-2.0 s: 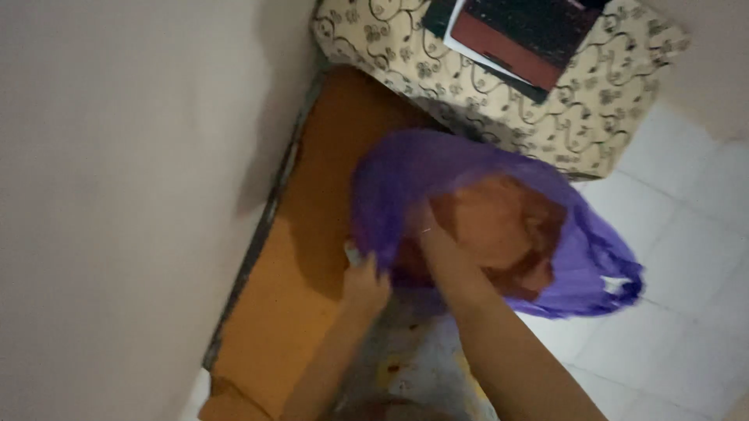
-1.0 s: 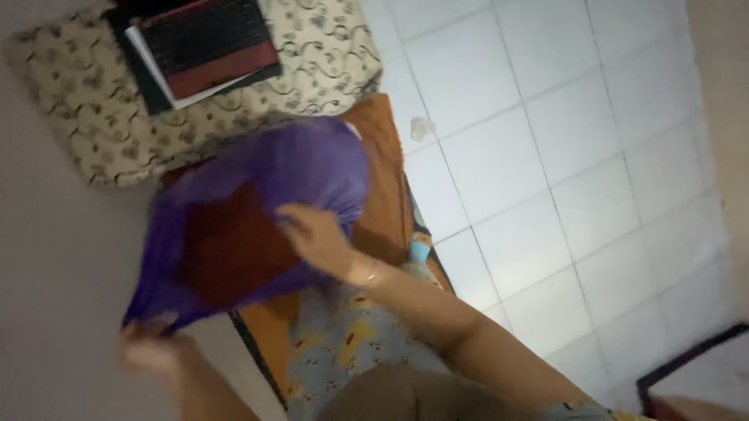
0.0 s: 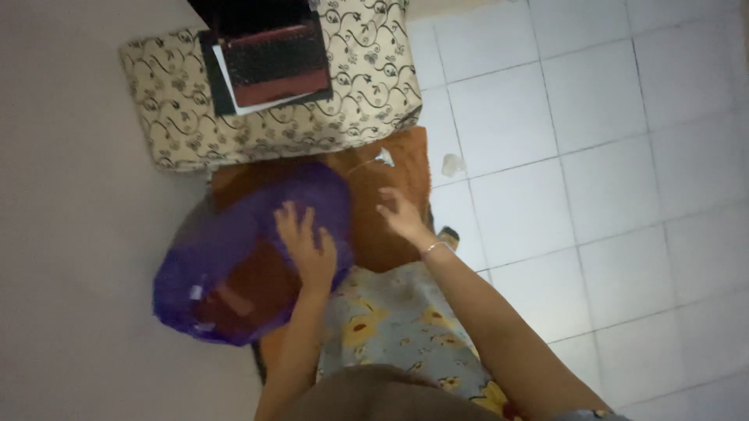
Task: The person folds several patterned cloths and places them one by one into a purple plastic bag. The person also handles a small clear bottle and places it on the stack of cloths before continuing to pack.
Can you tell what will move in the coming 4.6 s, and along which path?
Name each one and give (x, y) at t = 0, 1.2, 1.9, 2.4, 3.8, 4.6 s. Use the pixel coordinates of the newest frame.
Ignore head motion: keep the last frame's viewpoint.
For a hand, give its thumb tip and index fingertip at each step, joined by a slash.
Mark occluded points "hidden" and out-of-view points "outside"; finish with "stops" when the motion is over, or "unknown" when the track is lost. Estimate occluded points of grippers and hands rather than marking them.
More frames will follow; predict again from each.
purple plastic bag: (252, 251) (267, 235) stops
cream and blue spray head: (384, 158) (415, 190) (517, 167) (742, 170) outside outside
small clear bottle: (452, 166) (488, 205) (584, 232) outside outside outside
left hand: (319, 231)/(307, 211) (410, 190)/(412, 182) (557, 193)/(511, 148) outside outside outside
right hand: (378, 209)/(381, 192) (482, 208)/(491, 200) (566, 235)/(596, 214) outside outside outside

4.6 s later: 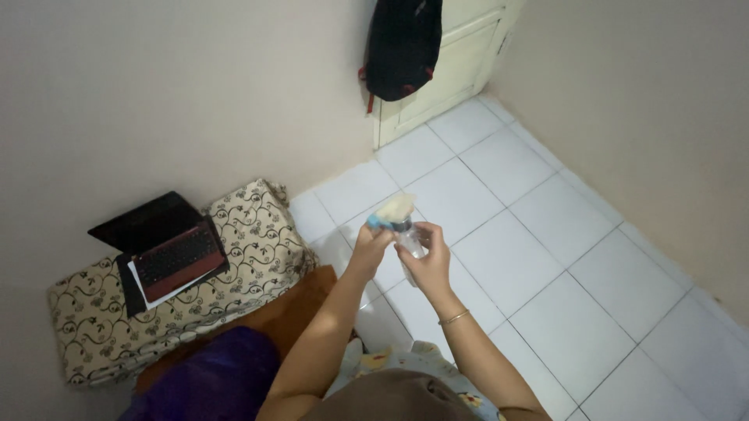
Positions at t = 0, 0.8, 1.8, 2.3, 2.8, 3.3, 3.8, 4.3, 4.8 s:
cream and blue spray head: (393, 212) (398, 206) (406, 205) (402, 208) (398, 219) (395, 215) (401, 216) (386, 222) (376, 237)
small clear bottle: (411, 254) (409, 254) (407, 258) (413, 251) (416, 250) (411, 264) (415, 261) (412, 264) (388, 282)
left hand: (394, 235)/(398, 214) (378, 225)/(378, 204) (392, 220)/(399, 196) (400, 223)/(395, 194) (410, 222)/(405, 212) (374, 223)/(375, 197) (394, 234)/(384, 203) (401, 227)/(391, 207) (377, 250)/(371, 240)
right hand: (395, 246)/(417, 225) (397, 247)/(418, 227) (396, 250)/(415, 228) (399, 248)/(420, 228) (402, 252)/(418, 229) (398, 253)/(418, 232) (399, 253)/(420, 232) (396, 258)/(414, 236) (372, 277)/(382, 256)

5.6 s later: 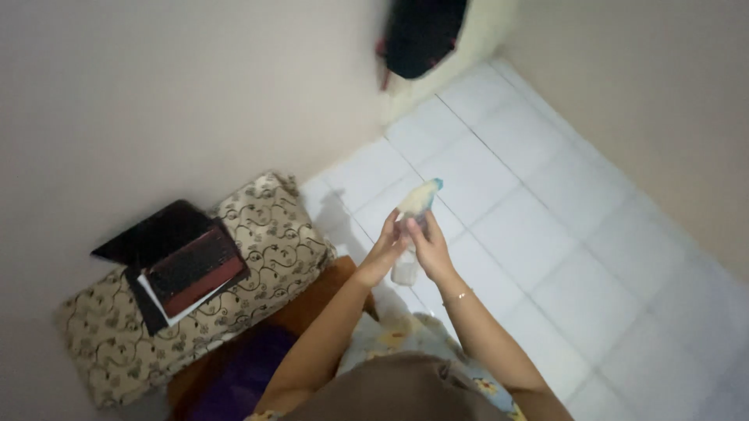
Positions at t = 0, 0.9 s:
cream and blue spray head: (419, 198) (263, 231)
small clear bottle: (406, 253) (260, 269)
left hand: (408, 233)/(398, 205) (279, 276)/(246, 262)
right hand: (410, 218)/(410, 206) (253, 257)/(262, 238)

